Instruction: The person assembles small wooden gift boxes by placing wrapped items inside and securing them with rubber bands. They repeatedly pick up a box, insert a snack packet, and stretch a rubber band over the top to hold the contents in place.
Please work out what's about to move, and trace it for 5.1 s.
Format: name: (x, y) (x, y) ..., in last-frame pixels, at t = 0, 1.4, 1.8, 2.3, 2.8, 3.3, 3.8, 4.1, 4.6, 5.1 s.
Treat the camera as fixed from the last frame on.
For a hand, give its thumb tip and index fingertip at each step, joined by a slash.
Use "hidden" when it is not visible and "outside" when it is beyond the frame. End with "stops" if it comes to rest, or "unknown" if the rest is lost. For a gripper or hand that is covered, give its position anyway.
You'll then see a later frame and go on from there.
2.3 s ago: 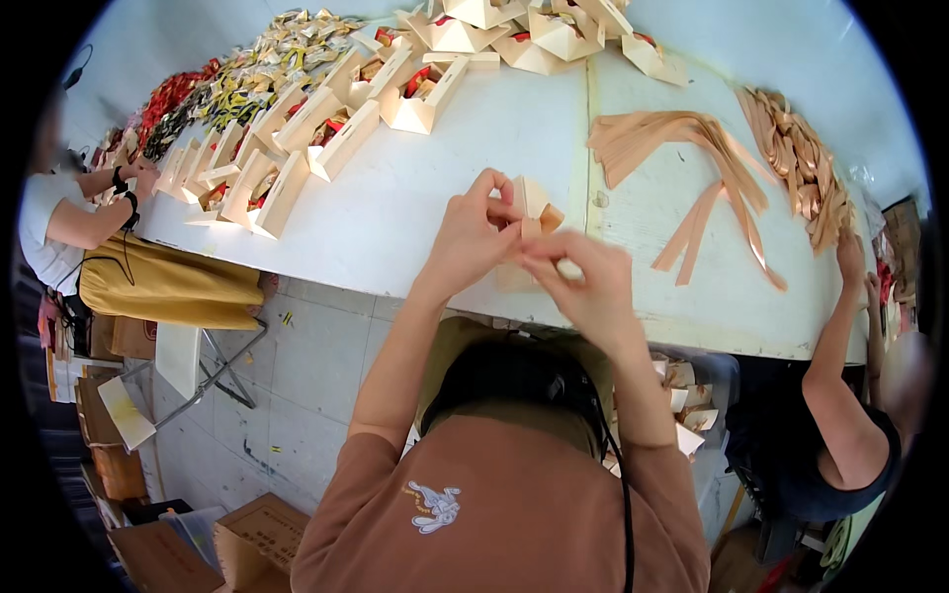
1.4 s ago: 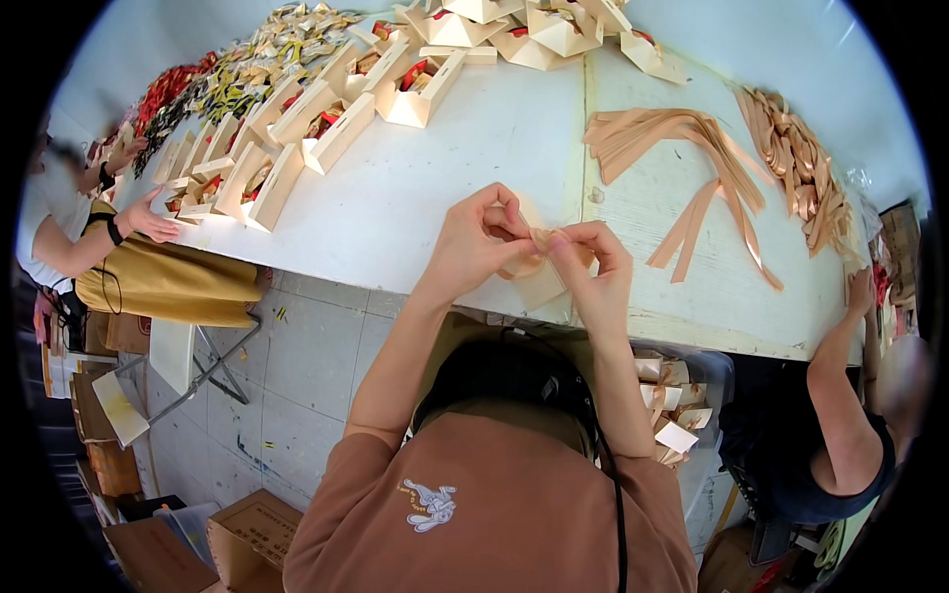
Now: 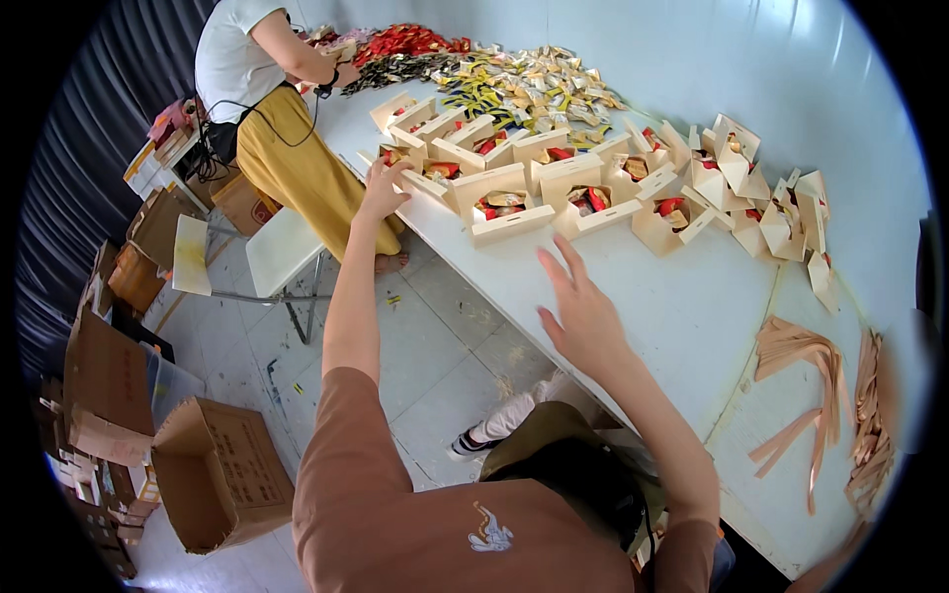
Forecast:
three open beige gift boxes: (442, 178) (801, 494) (850, 474) stops
row of open beige gift boxes: hidden hidden hidden (524, 165) (524, 170) (513, 165) (529, 169) (529, 171) (538, 201) (640, 345)
left hand: (405, 198)/(406, 167) (805, 458)/(810, 459) (827, 478)/(858, 459) (506, 190)/(517, 154) (539, 187)/(547, 171) (459, 155)/(456, 137) (472, 162)/(458, 166) (475, 171)/(466, 174) (466, 195)/(458, 201) (533, 331)/(542, 319)
right hand: (547, 316)/(545, 254) (805, 557)/(811, 554) (813, 546)/(838, 538) (719, 389)/(742, 350) (568, 245)/(573, 226) (586, 258)/(579, 229) (528, 217)/(539, 182) (523, 216)/(562, 194) (538, 252)/(572, 219) (638, 409)/(660, 375)

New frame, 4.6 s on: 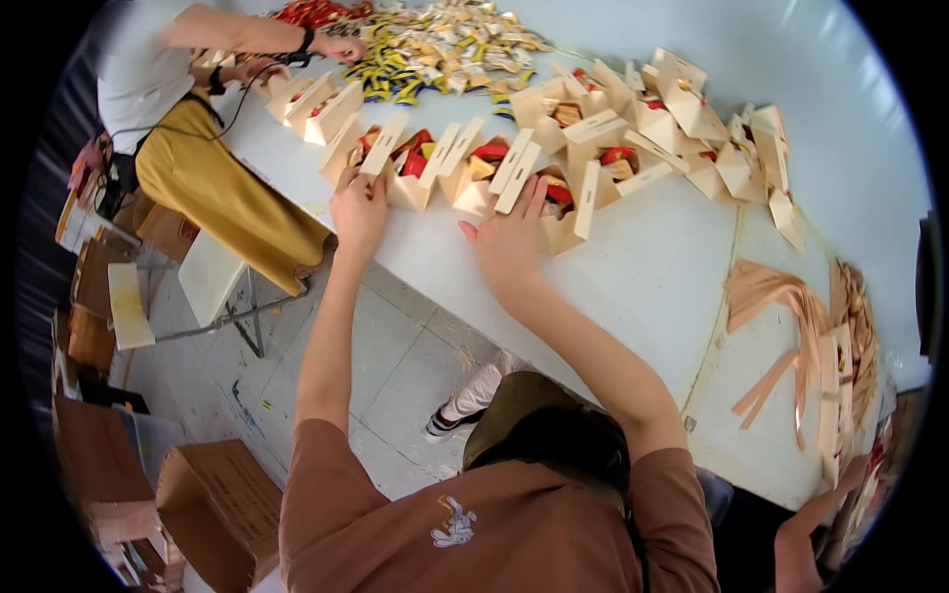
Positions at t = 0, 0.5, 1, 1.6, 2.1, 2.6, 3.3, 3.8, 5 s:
row of open beige gift boxes: (463, 170) (601, 320) (776, 430) (820, 415) (824, 404) (816, 412) stops
beige gift box with snacks: hidden (499, 286) (745, 378) (814, 345) stops
beige gift box with snacks: hidden hidden hidden hidden hidden hidden hidden (359, 113) (337, 127)
beige gift box with snacks: hidden hidden hidden hidden hidden hidden hidden (324, 100) (299, 120)
bundle of tan ribbons: (789, 296) (789, 296) (789, 296) (789, 296) (789, 296) (789, 303) (770, 271) (739, 234) (739, 234)
left hand: (381, 177)/(374, 185) (480, 320)/(488, 307) (718, 412)/(727, 411) (818, 380)/(815, 374) (798, 378)/(807, 359) (772, 352)/(769, 284) (714, 235)/(717, 232) (584, 228)/(610, 209) (323, 163)/(312, 134)
right hand: (471, 226)/(505, 184) (609, 385)/(627, 347) (745, 480)/(777, 465) (793, 457)/(815, 450) (800, 455)/(825, 442) (763, 414)/(782, 389) (786, 345)/(792, 328) (770, 343)/(776, 317) (598, 423)/(607, 364)

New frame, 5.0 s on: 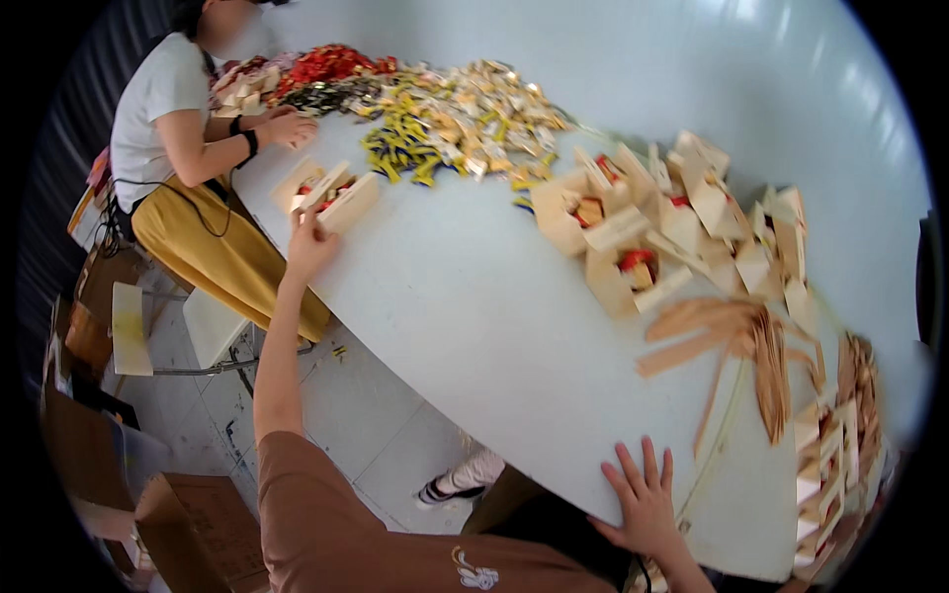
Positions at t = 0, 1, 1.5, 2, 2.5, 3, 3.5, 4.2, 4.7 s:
beige gift box with snacks: (344, 202) (721, 523) (708, 491) (710, 491) (711, 492) (717, 498) (708, 524) (693, 503) (684, 514)
beige gift box with snacks: (305, 190) (591, 353) stops
tan ribbon: (709, 403) (737, 452) (722, 431) (722, 438) (722, 437) (724, 437) (713, 471) (675, 442) (731, 472)
left hand: (328, 237)/(319, 205) (655, 497)/(683, 472) (655, 457)/(656, 447) (654, 459)/(653, 446) (656, 461)/(666, 449) (664, 469)/(672, 457) (680, 453)/(678, 448) (639, 417)/(638, 412) (630, 440)/(645, 409)
right hand: (594, 522)/(607, 468) (708, 479)/(707, 478) (672, 457)/(658, 458) (663, 461)/(657, 462) (665, 464)/(657, 464) (671, 463)/(664, 466) (701, 460)/(693, 476) (696, 433)/(703, 414) (651, 423)/(655, 429)

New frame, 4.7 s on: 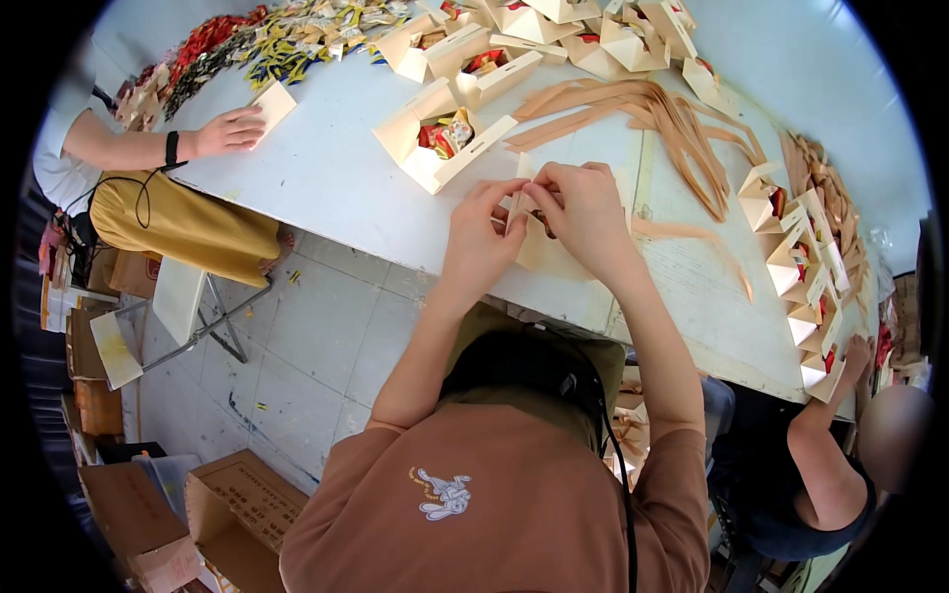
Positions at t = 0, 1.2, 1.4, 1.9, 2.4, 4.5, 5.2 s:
beige gift box with snacks: (552, 230) (582, 226) (582, 229) (574, 242) (585, 259) (603, 257) (602, 251)
tan ribbon: (652, 228) (587, 200) (583, 216) (578, 223) (615, 185) (601, 245) (607, 246)
left hand: (523, 216)/(527, 181) (533, 210)/(534, 200) (530, 205)/(524, 207) (481, 170)/(480, 195) (627, 224)/(620, 202) (584, 266)/(593, 222) (554, 243)/(561, 240)
right hand: (533, 188)/(543, 196) (630, 211)/(630, 203) (631, 211)/(630, 212) (698, 217)/(699, 235) (621, 181)/(634, 170) (578, 303)/(626, 235) (635, 290)/(650, 228)

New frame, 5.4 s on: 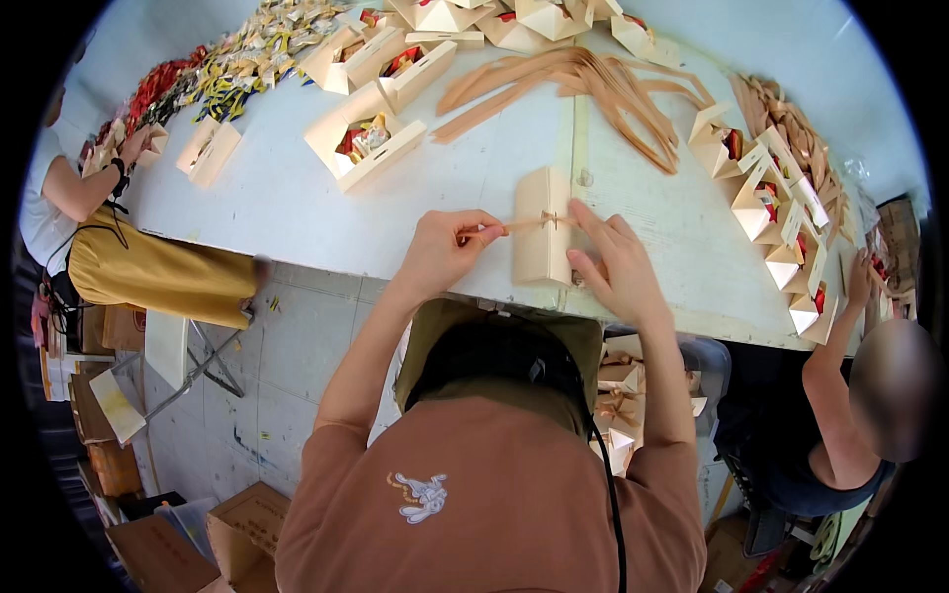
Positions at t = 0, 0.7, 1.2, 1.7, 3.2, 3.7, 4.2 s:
beige gift box with snacks: (722, 142) (722, 142) (722, 142) (722, 142) (722, 142) (721, 141) (598, 203)
beige gift box with snacks: (543, 225) (544, 226) (539, 233) (536, 234) (646, 369) hidden hidden
tan ribbon: (546, 221) (550, 219) (566, 210) (541, 217) (657, 361) hidden hidden
left hand: (497, 235)/(499, 230) (516, 228)/(510, 225) (538, 228)/(553, 223) (540, 217)/(518, 202) (609, 361)/(619, 328) (470, 252)/(472, 240) (500, 253)/(498, 211)
right hand: (576, 255)/(580, 206) (586, 227)/(582, 219) (591, 193)/(590, 194) (543, 220)/(556, 218) (699, 374)/(705, 371) (703, 164)/(714, 164) (591, 287)/(621, 236)

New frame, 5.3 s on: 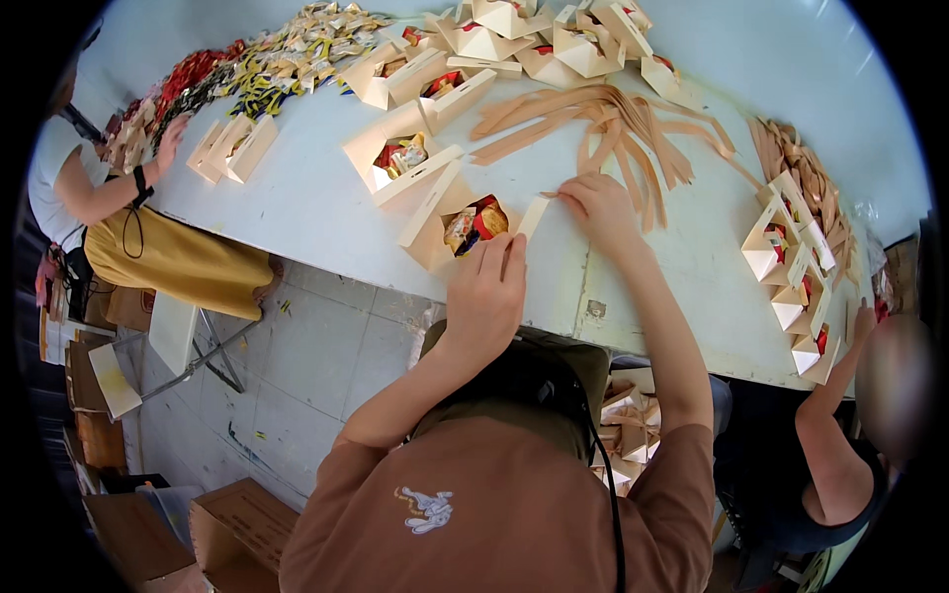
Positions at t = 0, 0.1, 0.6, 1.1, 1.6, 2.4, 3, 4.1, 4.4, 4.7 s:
beige gift box with snacks: (470, 224) (468, 225) (488, 220) (503, 220) (507, 222) (519, 229) (527, 233) (526, 246) stops
tan ribbon: (587, 160) (589, 162) (618, 223) (587, 209) (590, 211) (564, 240) (520, 220) (641, 240) stops
left hand: (517, 270)/(521, 240) (520, 262)/(521, 238) (525, 243)/(527, 229) (524, 244)/(528, 229) (526, 247)/(531, 231) (503, 218)/(504, 212) (464, 223)/(467, 223) (498, 236)/(503, 203) stops
right hand: (567, 196)/(565, 190) (584, 193)/(581, 185) (625, 194)/(615, 189) (544, 246)/(538, 267) (549, 250)/(544, 267) (567, 237)/(587, 242) (570, 212)/(566, 175) (516, 213)/(523, 217) stops

